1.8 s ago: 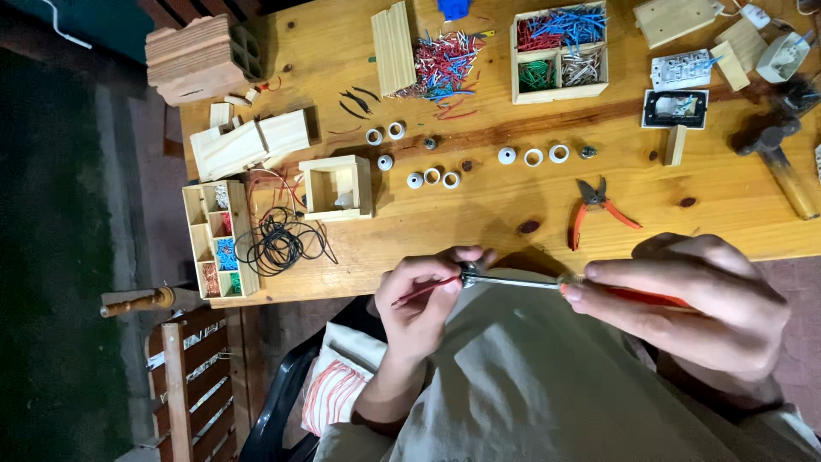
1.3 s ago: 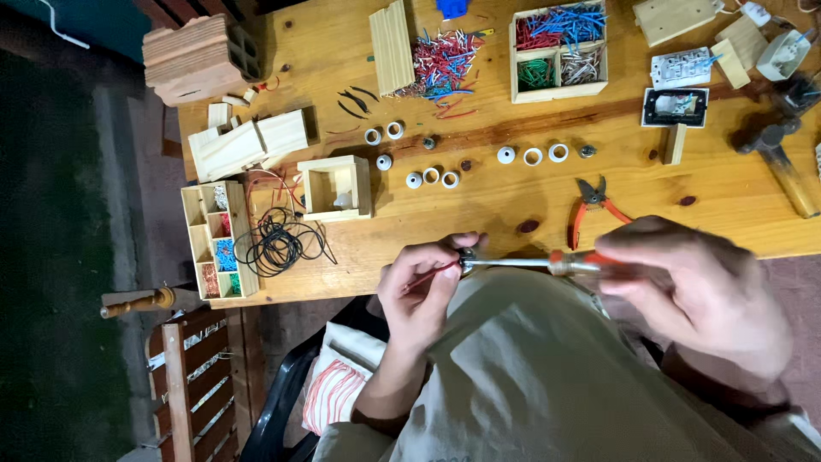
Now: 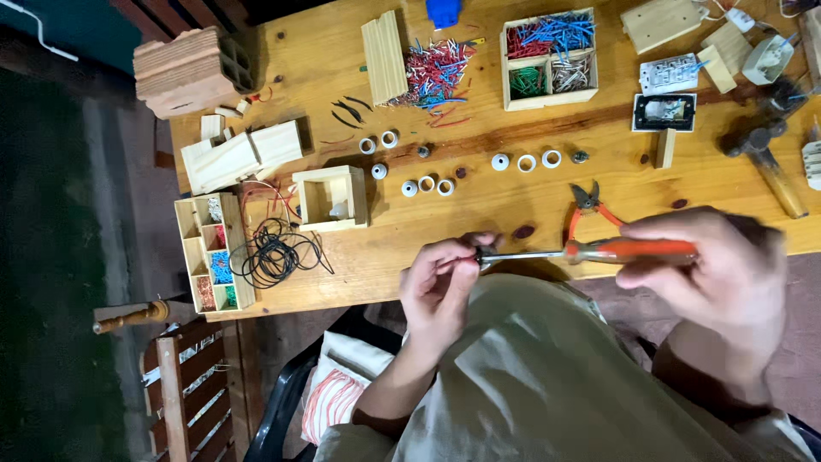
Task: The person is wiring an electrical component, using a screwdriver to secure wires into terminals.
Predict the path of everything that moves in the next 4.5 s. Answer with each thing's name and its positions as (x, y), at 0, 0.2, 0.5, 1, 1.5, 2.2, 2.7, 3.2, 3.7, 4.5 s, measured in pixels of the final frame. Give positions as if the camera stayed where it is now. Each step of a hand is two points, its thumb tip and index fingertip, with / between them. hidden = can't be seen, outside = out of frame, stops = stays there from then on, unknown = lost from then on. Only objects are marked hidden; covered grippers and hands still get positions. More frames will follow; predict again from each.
orange-handled screwdriver: (588, 252) (590, 250) (593, 260) (593, 250) (598, 255) (600, 234) (592, 234) (601, 245) (599, 236) (592, 244)
short red wire: (455, 261) (461, 258) (464, 267) (472, 258) (481, 249) hidden hidden (487, 274) (494, 278) hidden
left hand: (471, 267)/(470, 254) (474, 265)/(473, 252) (477, 277)/(471, 261) (486, 271)/(495, 274) (490, 272)/(497, 263) (483, 264)/(494, 256) (478, 266)/(487, 255) (486, 272)/(494, 250) (492, 277)/(501, 259) (490, 267)/(493, 245)
right hand: (620, 277)/(631, 233) (656, 235)/(633, 221) (620, 265)/(633, 246) (604, 261)/(609, 228) (626, 264)/(607, 250) (629, 238)/(630, 207) (634, 242)/(644, 202) (649, 254)/(667, 215) (665, 200)/(638, 200) (588, 265)/(602, 228)

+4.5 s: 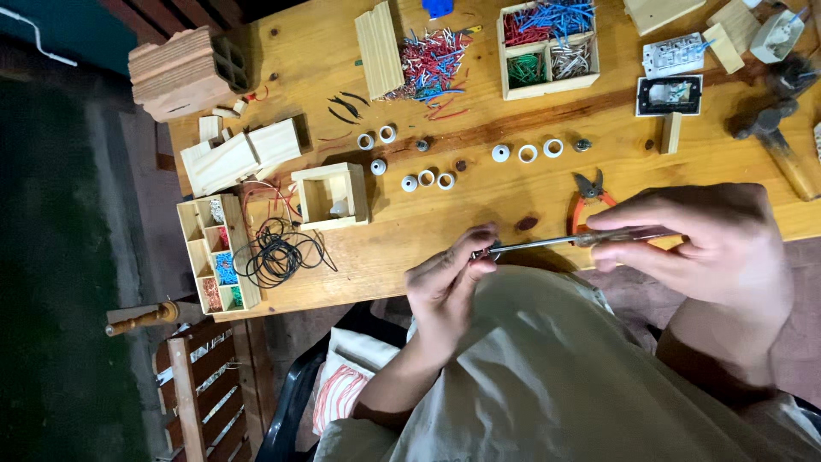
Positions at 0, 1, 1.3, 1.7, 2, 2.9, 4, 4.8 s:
orange-handled screwdriver: (591, 237) (577, 258) (574, 259) (586, 204) (554, 265) (560, 264) (550, 266) (544, 266)
small metal lamp socket insert: (488, 252) (477, 265) (475, 270) (477, 251) (485, 260) (478, 261) (437, 260) (440, 258)
short red wire: hidden (450, 242) (451, 251) (486, 252) (509, 253) (521, 254) (404, 244) (414, 245)
left hand: (487, 264)/(490, 242) (476, 273)/(483, 251) (474, 276)/(485, 262) (482, 263)/(475, 236) (500, 269)/(497, 239) (495, 276)/(479, 242) (430, 278)/(447, 246) (443, 275)/(453, 242)
right hand: (588, 259)/(601, 222) (576, 262)/(580, 255) (584, 259)/(580, 250) (573, 234)/(570, 201) (499, 256)/(487, 239) (496, 257)/(484, 250) (547, 266)/(554, 262) (544, 268)/(544, 260)

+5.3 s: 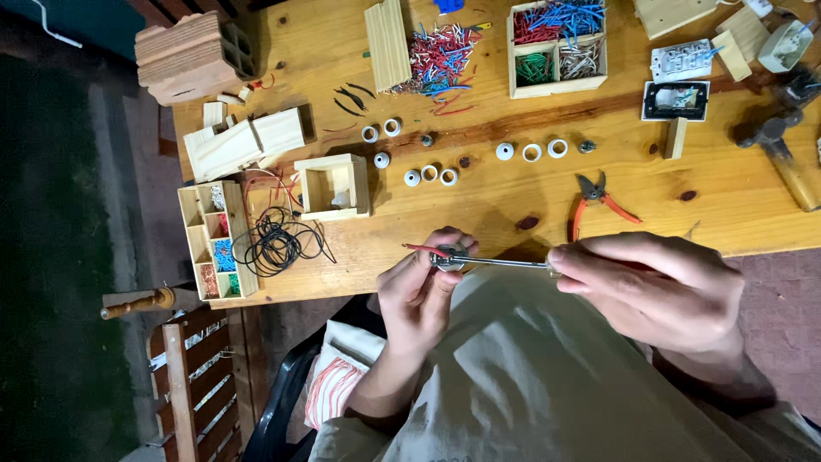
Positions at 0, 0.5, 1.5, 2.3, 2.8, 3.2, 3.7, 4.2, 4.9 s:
orange-handled screwdriver: (555, 266) (561, 264) (527, 203) stops
small metal lamp socket insert: (448, 258) (453, 255) (470, 216) (477, 205) (470, 202) stops
short black wire: (353, 98) (353, 98) (353, 98) (353, 98) (353, 98) (353, 98) (348, 94) (341, 87) (398, 188)
left hand: (452, 274)/(457, 240) (452, 272)/(466, 278) (485, 221)/(471, 208) (476, 216)/(468, 204) (466, 235)/(462, 234) (405, 198)/(403, 187) (330, 146)/(330, 144) (322, 156)/(327, 147) (416, 199)/(408, 180)
right hand: (560, 260)/(563, 259) (574, 265)/(565, 244) (480, 228)/(489, 208) (478, 212)/(474, 203) (512, 182)/(510, 178) (407, 144)/(406, 143) (358, 108)/(366, 112) (343, 90)/(347, 93) (400, 205)/(412, 204)

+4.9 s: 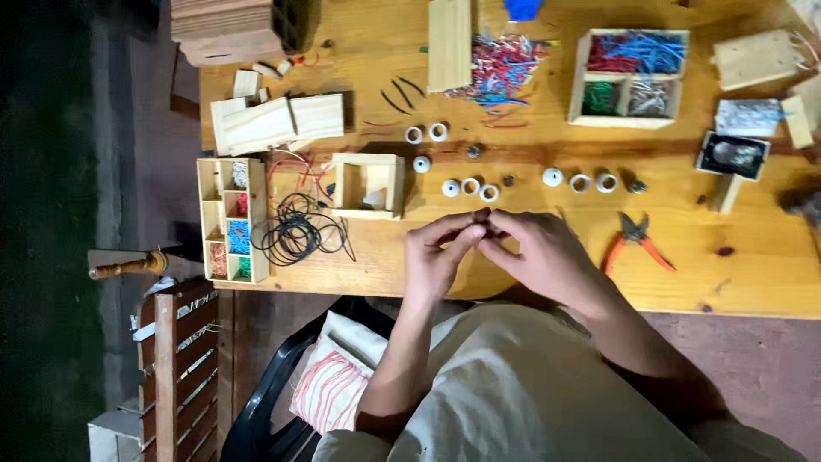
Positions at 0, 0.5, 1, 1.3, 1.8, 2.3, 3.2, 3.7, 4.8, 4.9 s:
short black wire: (485, 226) (537, 297) (557, 327) (561, 341) (551, 346) (539, 340) (555, 352) (592, 406) (636, 337) (638, 338)
left hand: (491, 234)/(486, 212) (513, 273)/(521, 276) (487, 312)/(491, 305) (470, 329)/(473, 316) (496, 352)/(494, 337) (556, 341)/(550, 336) (522, 332)/(536, 320) (583, 366)/(581, 382) (590, 370)/(593, 360) (585, 366)/(594, 355)
right hand: (478, 240)/(490, 241) (551, 302)/(548, 303) (603, 340)/(606, 345) (607, 360)/(606, 362) (599, 375)/(594, 347) (572, 339)/(574, 348) (567, 361)/(579, 368) (599, 368)/(577, 351) (601, 354)/(588, 337) (608, 345)/(595, 333)

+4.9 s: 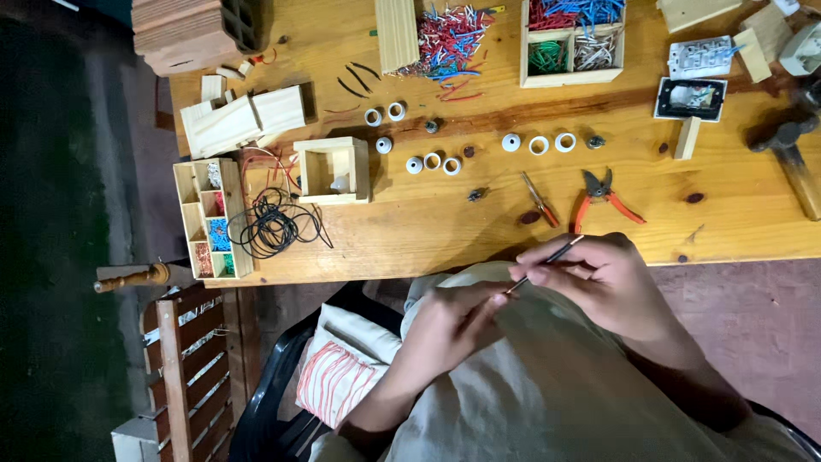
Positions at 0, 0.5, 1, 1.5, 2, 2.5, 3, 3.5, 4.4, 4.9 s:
small metal lamp socket insert: (476, 194) (476, 194) (476, 194) (476, 194) (476, 194) (476, 194) (476, 194) (476, 194) (475, 197) (490, 282)
short black wire: (544, 263) (605, 277) (617, 293) (588, 274) (573, 275) (596, 285) (609, 291) (582, 246) (593, 188) (562, 266)
left hand: (508, 300)/(520, 291) (520, 298)/(521, 289) (510, 287)/(523, 290) (514, 286)/(510, 277) (510, 279)/(509, 279) (514, 277)/(510, 279) (517, 298)/(504, 280) (495, 261)/(488, 251) (482, 204)/(471, 191) (506, 300)/(496, 259)
right hand: (528, 278)/(515, 269) (543, 282)/(542, 264) (545, 279)/(544, 259) (530, 265)/(532, 258) (523, 271)/(521, 257) (533, 268)/(538, 274) (536, 272)/(547, 285) (542, 243)/(541, 238) (561, 217)/(563, 212) (527, 273)/(529, 260)

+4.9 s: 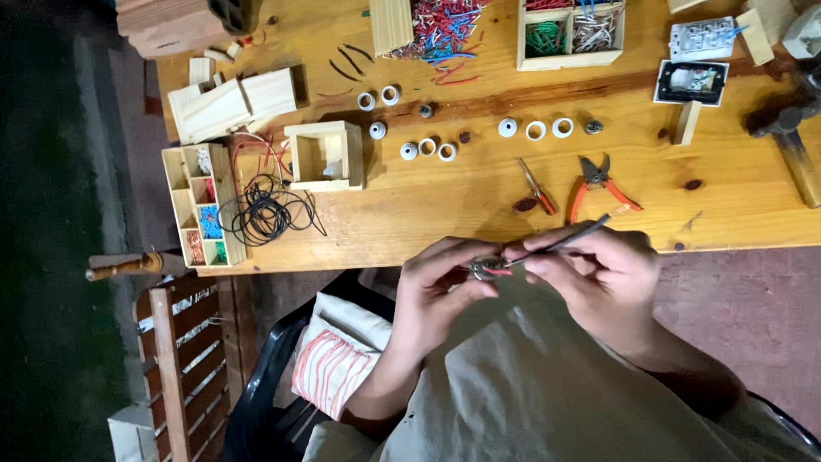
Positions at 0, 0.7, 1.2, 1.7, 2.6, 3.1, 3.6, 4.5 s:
orange-handled screwdriver: (538, 187) (538, 187) (538, 187) (531, 183) (515, 276) (497, 268) (526, 249) (547, 244)
small metal lamp socket insert: (485, 268) (477, 266) (485, 272) (451, 252) (419, 259) (406, 263) (428, 254) (446, 256)
short red wire: (500, 272) (441, 242) hidden hidden (434, 280) (434, 285) (447, 277) (458, 277)
short black wire: (559, 243) (607, 330) (491, 186) (470, 200) stops
left hand: (500, 287)/(491, 245) (475, 271)/(490, 238) (499, 282)/(490, 242) (472, 267)/(464, 227) (448, 261)/(451, 235) (444, 263)/(449, 244) (457, 257)/(458, 239) (473, 263)/(471, 241)
right hand: (523, 260)/(525, 246) (546, 269)/(555, 261) (487, 195)/(496, 196) (503, 199)/(523, 199) (556, 265)/(562, 243) (562, 248)/(570, 235) (564, 251)/(577, 206) (620, 226)/(616, 213)

